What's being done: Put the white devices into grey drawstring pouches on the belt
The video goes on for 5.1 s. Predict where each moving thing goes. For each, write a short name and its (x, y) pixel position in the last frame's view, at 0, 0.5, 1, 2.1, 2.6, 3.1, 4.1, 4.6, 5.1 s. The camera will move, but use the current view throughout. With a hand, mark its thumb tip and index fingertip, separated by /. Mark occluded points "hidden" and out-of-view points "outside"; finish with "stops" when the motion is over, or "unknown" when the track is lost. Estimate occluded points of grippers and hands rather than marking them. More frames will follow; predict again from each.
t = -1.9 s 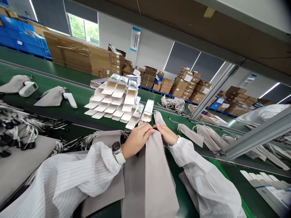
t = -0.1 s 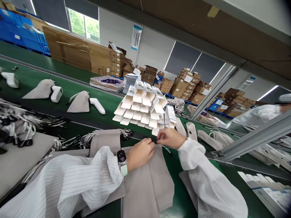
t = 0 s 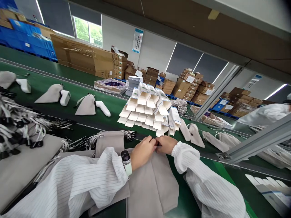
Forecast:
white handheld device: (103, 108) (103, 108) (103, 108) (103, 108) (136, 115) (148, 116) hidden hidden hidden
grey drawstring pouch: (144, 185) (142, 185) (165, 174) (146, 188) (135, 183) (146, 177) hidden (172, 129) (205, 137)
left hand: (155, 147)/(154, 149) (154, 149)/(152, 148) (164, 133)/(154, 139) (145, 147)/(146, 150) (145, 143)/(143, 146) (141, 132)/(142, 135) (144, 124)/(146, 129) (91, 199)/(96, 166) (144, 149)/(145, 150)
right hand: (159, 151)/(158, 146) (159, 152)/(158, 147) (167, 145)/(169, 147) (140, 130)/(141, 130) (139, 117)/(142, 110) (151, 106)/(150, 104) (138, 132)/(137, 127) (167, 125)/(172, 120) (155, 123)/(153, 119)

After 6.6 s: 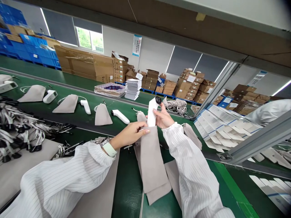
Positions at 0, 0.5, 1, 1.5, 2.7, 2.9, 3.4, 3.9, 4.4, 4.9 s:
white handheld device: (121, 116) (121, 116) (121, 116) (121, 116) (159, 121) (160, 121) (161, 119) (161, 118) (150, 125) hidden
grey drawstring pouch: (152, 159) (132, 157) (148, 156) (174, 122) (192, 136) stops
grey drawstring pouch: hidden (155, 173) (155, 173) (157, 174) (151, 193) (147, 198) (147, 199) (151, 186) (139, 170) (157, 165)
left hand: (150, 131)/(145, 134) (143, 121)/(143, 121) (157, 132)/(150, 140) (155, 161)/(158, 143) (144, 163)/(142, 161) (144, 177)/(143, 168) (146, 180)/(143, 172) (152, 154)/(145, 154) (151, 131)/(146, 133) (153, 135)/(146, 148)
right hand: (153, 112)/(159, 100) (143, 113)/(145, 128) (172, 109)/(164, 114) (176, 112)/(179, 109) (161, 121)/(160, 120) (160, 120)/(161, 117) (159, 119)/(169, 114) (164, 112)/(171, 107) (155, 116)/(151, 119) (167, 117)/(165, 122)

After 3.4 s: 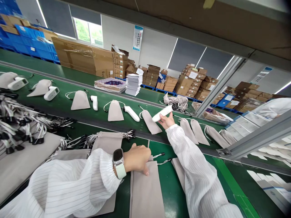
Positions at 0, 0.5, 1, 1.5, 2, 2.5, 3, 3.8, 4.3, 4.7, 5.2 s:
white handheld device: (162, 113) (164, 111) (152, 118) hidden hidden hidden hidden hidden hidden hidden hidden
white handheld device: (132, 113) (132, 113) (132, 113) (132, 113) (132, 113) (132, 113) (165, 117) hidden hidden hidden hidden
white handheld device: (94, 102) (94, 102) (94, 102) (94, 102) (94, 102) (94, 102) (94, 102) (94, 102) (94, 102) (94, 102) (174, 117)
grey drawstring pouch: (147, 190) (152, 178) (141, 162) (158, 157) (156, 127) (193, 126) (245, 131) stops
grey drawstring pouch: hidden hidden (156, 172) (156, 172) (156, 172) (153, 175) (162, 169) (134, 161) (168, 149) (211, 112) (230, 137)
stack of grey pouches: hidden hidden hidden hidden hidden (104, 187) (104, 187) (104, 187) (104, 187) (107, 170) (159, 184)
left hand: (146, 172)/(143, 165) (152, 148)/(145, 148) (151, 126)/(147, 128) (154, 129)/(147, 142) (156, 127)/(156, 132) (147, 149)/(146, 151) (147, 145)/(144, 148) (144, 121)/(143, 125) (156, 116)/(155, 124) (118, 144)/(127, 132) (149, 147)/(158, 142)
right hand: (160, 115)/(170, 109) (165, 107)/(172, 103) (156, 111)/(152, 114) (168, 112)/(166, 117) (157, 119)/(160, 111) (180, 119)/(183, 114) (165, 121)/(169, 111) (146, 119)/(143, 131) (151, 133)/(144, 129) (187, 116)/(196, 109) (163, 123)/(161, 116)

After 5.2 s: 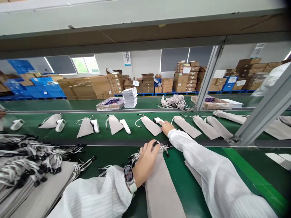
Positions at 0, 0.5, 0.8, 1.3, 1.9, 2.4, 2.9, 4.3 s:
white handheld device: (160, 122) (162, 117) (160, 113) (145, 122) hidden hidden hidden hidden
white handheld device: (125, 126) (125, 126) (125, 126) (125, 126) (125, 126) (125, 126) (125, 126) (166, 113)
grey drawstring pouch: hidden hidden hidden (143, 172) (109, 182) (147, 174) (177, 120) (201, 128)
stack of grey pouches: (161, 188) (154, 187) (151, 183) (161, 165) stops
left hand: (149, 154)/(157, 147) (146, 154)/(150, 154) (142, 150)/(144, 150) (146, 140)/(142, 144) (135, 130)/(135, 135) (130, 135)/(134, 145) (130, 197)/(129, 171) (156, 140)/(156, 142)
right hand: (162, 127)/(159, 121) (165, 123)/(168, 115) (159, 117)/(168, 105) (151, 116)/(153, 112) (141, 133)/(140, 142) (144, 154)/(138, 147) (177, 115)/(181, 108) (167, 109)/(175, 99)

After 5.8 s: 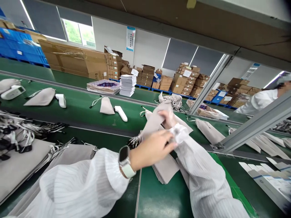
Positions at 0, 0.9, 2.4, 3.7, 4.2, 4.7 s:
white handheld device: (122, 113) (170, 125) hidden hidden hidden hidden
white handheld device: (121, 113) (121, 113) (121, 113) (121, 113) (170, 121) (173, 116)
grey drawstring pouch: (156, 122) (223, 132) (223, 132) (223, 132) (223, 132) hidden
grey drawstring pouch: hidden (148, 165) (122, 167) (180, 117) (193, 126) (193, 126)
stack of grey pouches: (164, 166) (148, 170) (149, 170) hidden (143, 173) (140, 178)
left hand: (176, 145)/(174, 143) (142, 139)/(146, 140) (145, 120)/(142, 125) unknown
right hand: (161, 111)/(163, 104) (167, 122)/(173, 117) (148, 115)/(142, 128) (182, 122)/(184, 112) (171, 125)/(171, 118) (174, 112)/(180, 109)

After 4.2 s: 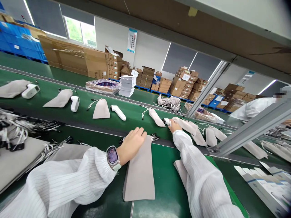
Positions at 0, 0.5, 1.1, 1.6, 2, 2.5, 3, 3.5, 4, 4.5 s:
white handheld device: (168, 122) (172, 118) (147, 121) hidden hidden hidden hidden hidden hidden hidden
white handheld device: (118, 112) (118, 112) (118, 112) (118, 112) (118, 112) (118, 112) (149, 115) (140, 111) (148, 111) hidden
grey drawstring pouch: (140, 170) (137, 170) (128, 161) (143, 154) (138, 126) (178, 123) (187, 125) stops
grey drawstring pouch: hidden hidden hidden hidden hidden hidden (141, 175) (146, 185) (146, 175) (121, 157)
stack of grey pouches: (139, 174) (136, 179) (136, 179) (136, 179) (136, 179) (140, 177) (138, 188) stops
left hand: (141, 141)/(142, 141) (137, 141)/(136, 142) (147, 128)/(142, 131) (145, 129)/(141, 140) (148, 132)/(149, 132) (134, 147)/(136, 141) (133, 141)/(133, 142) (131, 153)/(134, 157) (142, 139)/(136, 142) (134, 117)/(133, 119)
right hand: (168, 127)/(169, 120) (172, 114)/(177, 111) (152, 114)/(148, 119) (162, 111)/(161, 118) (154, 118)/(155, 113) (165, 122)/(169, 118) (152, 120)/(156, 112) (149, 113)/(154, 105) (161, 104)/(168, 99) (145, 110)/(140, 123)

